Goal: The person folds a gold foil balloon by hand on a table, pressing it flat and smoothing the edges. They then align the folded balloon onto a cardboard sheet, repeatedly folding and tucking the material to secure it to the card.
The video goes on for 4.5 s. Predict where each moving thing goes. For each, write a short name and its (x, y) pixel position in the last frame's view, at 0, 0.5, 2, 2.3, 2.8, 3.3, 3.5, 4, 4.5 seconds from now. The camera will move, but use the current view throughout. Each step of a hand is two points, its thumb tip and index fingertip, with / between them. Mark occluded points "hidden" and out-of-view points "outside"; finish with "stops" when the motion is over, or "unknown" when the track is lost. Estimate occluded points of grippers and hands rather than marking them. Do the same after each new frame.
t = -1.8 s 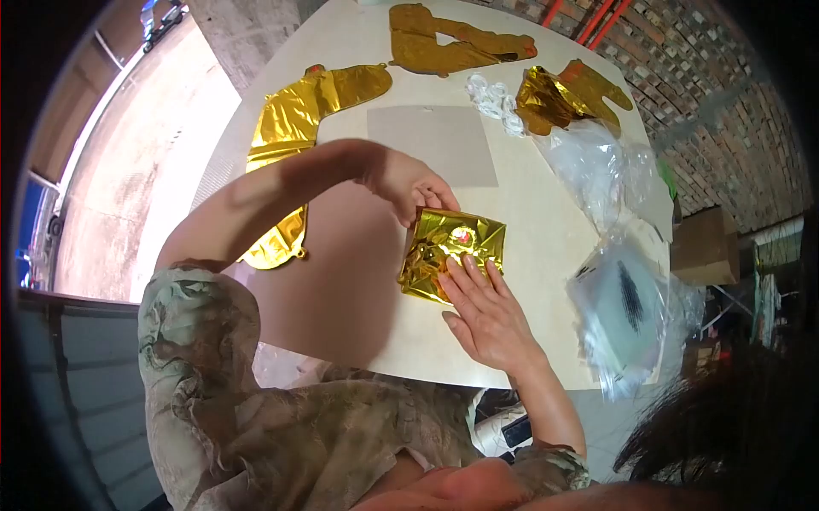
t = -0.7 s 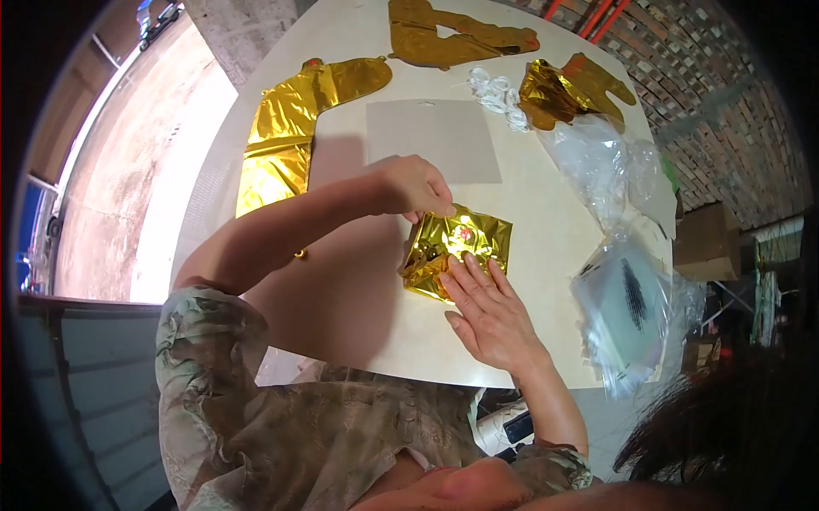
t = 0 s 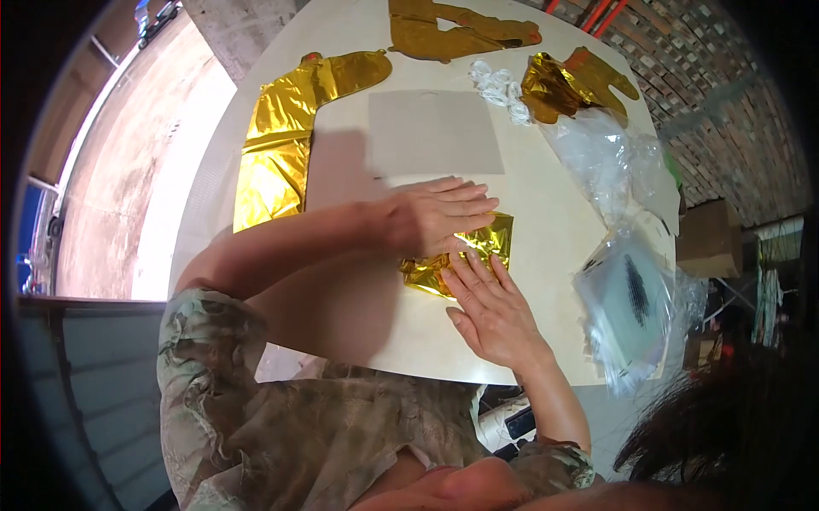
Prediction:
folded gold foil balloon: (457, 253) (458, 242) (460, 247) (461, 247) (462, 247) (473, 252) (489, 223) (462, 257) (461, 265)
left hand: (457, 243)/(485, 222) (425, 313)/(466, 273) (415, 331)/(432, 287) (424, 299)/(423, 296) (435, 297)/(433, 290) (448, 274)/(447, 268) (443, 203)/(447, 216) (433, 244)/(435, 243) (431, 255)/(440, 255)
right hand: (451, 314)/(445, 272) (453, 312)/(448, 271) (461, 315)/(456, 292) (462, 308)/(459, 287) (463, 306)/(468, 305) (500, 288)/(505, 268) (610, 255)/(570, 223) (528, 272)/(499, 263) (517, 274)/(498, 267)

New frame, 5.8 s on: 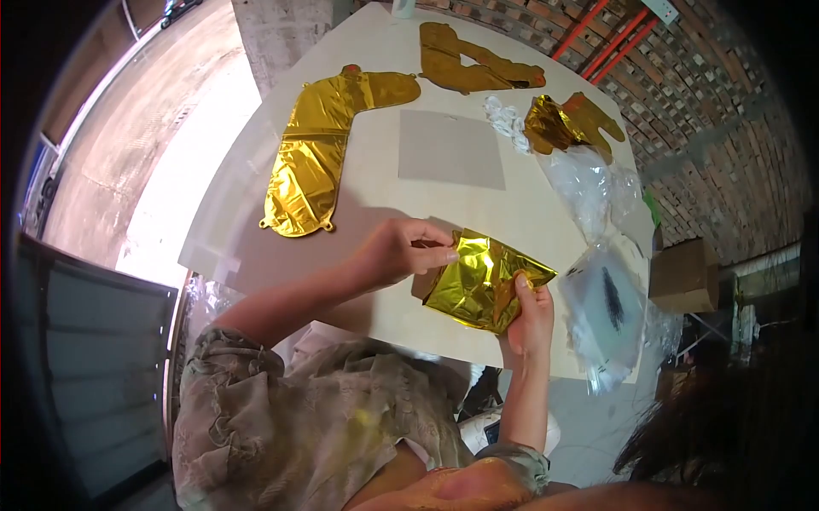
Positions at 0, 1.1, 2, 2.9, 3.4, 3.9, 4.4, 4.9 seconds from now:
folded gold foil balloon: (486, 281) (479, 276) (468, 277) (466, 283) (468, 278) (461, 271) stops
left hand: (449, 256)/(445, 250) (456, 235)/(457, 231) (442, 220)/(452, 235) (447, 227)/(463, 244) (430, 214)/(438, 234) (430, 216)/(427, 231) (434, 217)/(433, 229) (461, 239)/(457, 245)
right hand: (519, 277)/(514, 267) (512, 281)/(504, 268) (516, 296)/(531, 257) (518, 288)/(536, 252) (517, 291)/(519, 276) (516, 272)/(512, 256) (507, 261)/(501, 255) (509, 265)/(501, 257)

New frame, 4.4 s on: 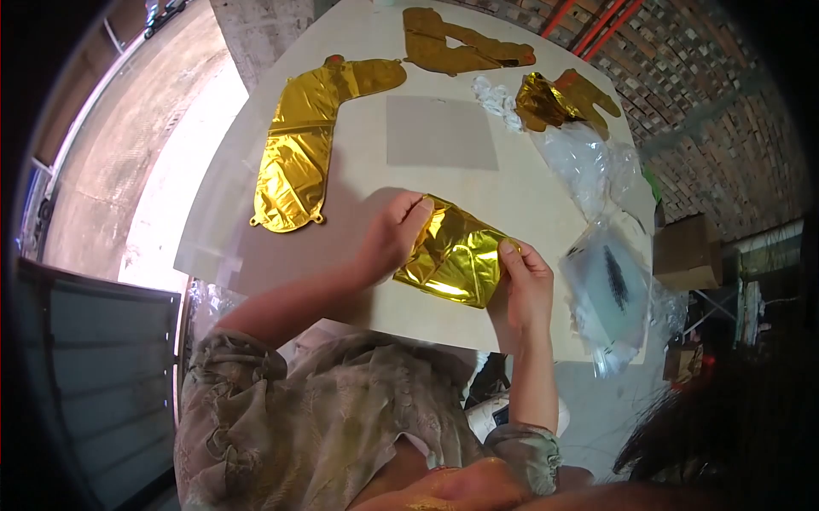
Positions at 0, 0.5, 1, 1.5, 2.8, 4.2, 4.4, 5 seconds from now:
folded gold foil balloon: (453, 253) (456, 259) (458, 274) (470, 259) (485, 260) (484, 281) (482, 280) (485, 217)
left hand: (424, 202)/(424, 214) (454, 222)/(450, 229) (472, 249)/(459, 239) (461, 219)/(460, 230) (466, 206)/(464, 231) (488, 250)/(489, 253) (478, 262)/(475, 259) (461, 200)/(475, 200)
right hand: (504, 243)/(497, 237) (506, 247)/(498, 239) (503, 249)/(497, 241) (509, 234)/(503, 232) (519, 236)/(509, 236) (509, 269)/(510, 263) (507, 263)/(507, 258) (498, 255)/(497, 241)

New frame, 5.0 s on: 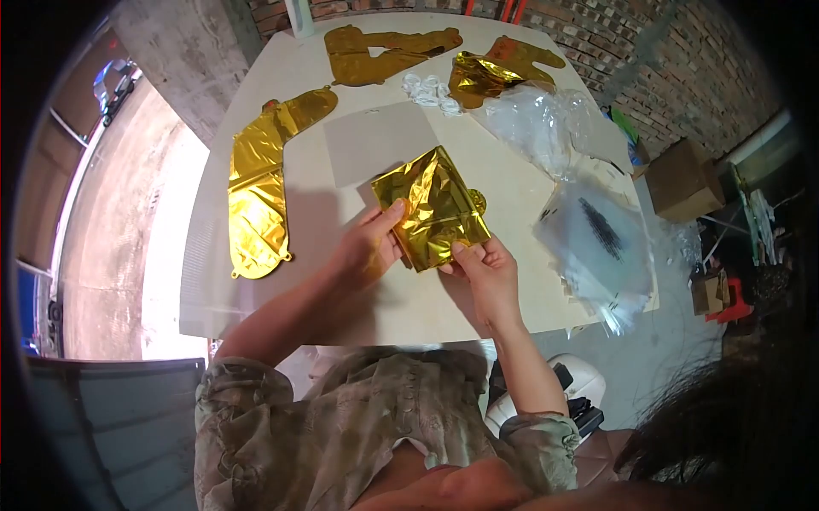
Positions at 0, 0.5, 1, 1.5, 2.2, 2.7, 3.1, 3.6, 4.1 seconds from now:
folded gold foil balloon: (431, 210) (436, 230) (431, 253) (426, 258) (441, 243) (441, 242) (444, 244) (441, 246) (436, 248)
left hand: (401, 201)/(419, 197) (411, 225)/(427, 217) (408, 246)/(436, 226) (402, 252)/(432, 231) (424, 237)/(434, 224) (421, 234)/(433, 227) (429, 251)/(431, 197) (436, 275)/(456, 233) (434, 285)/(454, 235)
right hand: (454, 243)/(453, 229) (494, 225)/(460, 229) (463, 260)/(441, 243) (451, 266)/(455, 245) (482, 260)/(478, 254) (474, 240)/(471, 225) (465, 243)/(466, 232) (463, 239)/(464, 235) (476, 243)/(483, 227)

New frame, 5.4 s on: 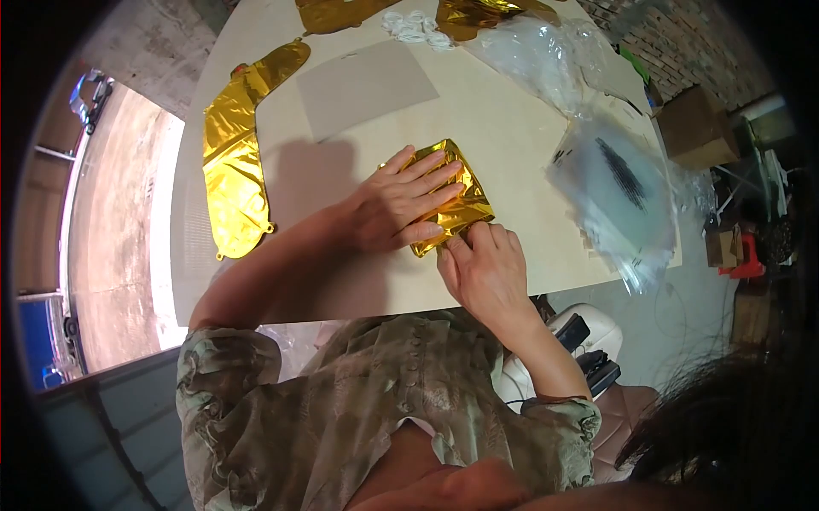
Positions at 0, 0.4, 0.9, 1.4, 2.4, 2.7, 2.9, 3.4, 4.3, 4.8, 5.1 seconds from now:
left hand: (436, 229)/(457, 182) (438, 237)/(460, 185) (438, 231)/(457, 185) (433, 258)/(460, 182) (433, 237)/(453, 183) (436, 242)/(456, 182) (435, 248)/(456, 183) (437, 222)/(455, 182) (440, 231)/(457, 185) (435, 245)/(461, 185) (433, 251)/(460, 186)
right hand: (446, 251)/(453, 240) (460, 246)/(462, 236) (473, 230)/(480, 228) (461, 265)/(469, 247) (460, 248)/(453, 231) (460, 246)/(459, 241) (462, 243)/(458, 240) (451, 231)/(456, 219) (463, 242)/(469, 234) (491, 230)/(501, 224) (470, 242)/(477, 196)

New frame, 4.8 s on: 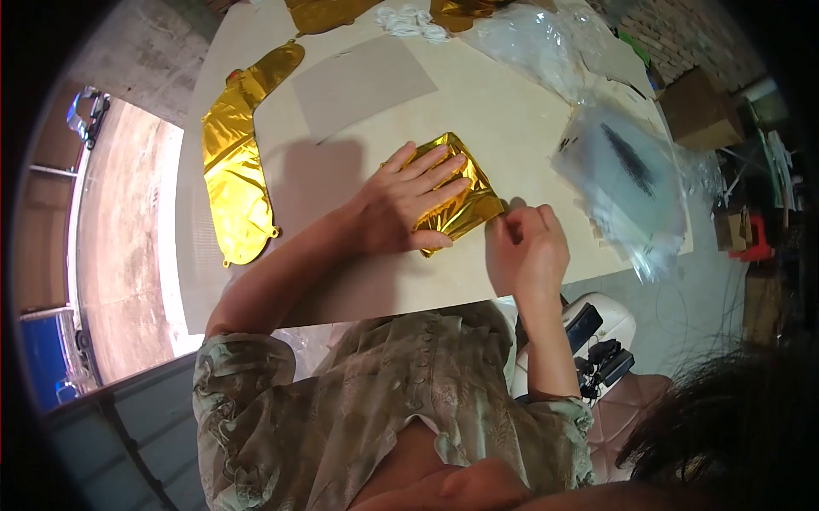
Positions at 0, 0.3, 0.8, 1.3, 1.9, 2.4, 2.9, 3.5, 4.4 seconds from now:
right hand: (499, 224)/(508, 217) (478, 236)/(483, 189) (458, 208)/(462, 146) (452, 200)/(463, 137) (480, 149)/(469, 116) (439, 137)/(442, 138) (445, 144)/(455, 141) (461, 108)/(467, 100) (473, 207)/(470, 150)

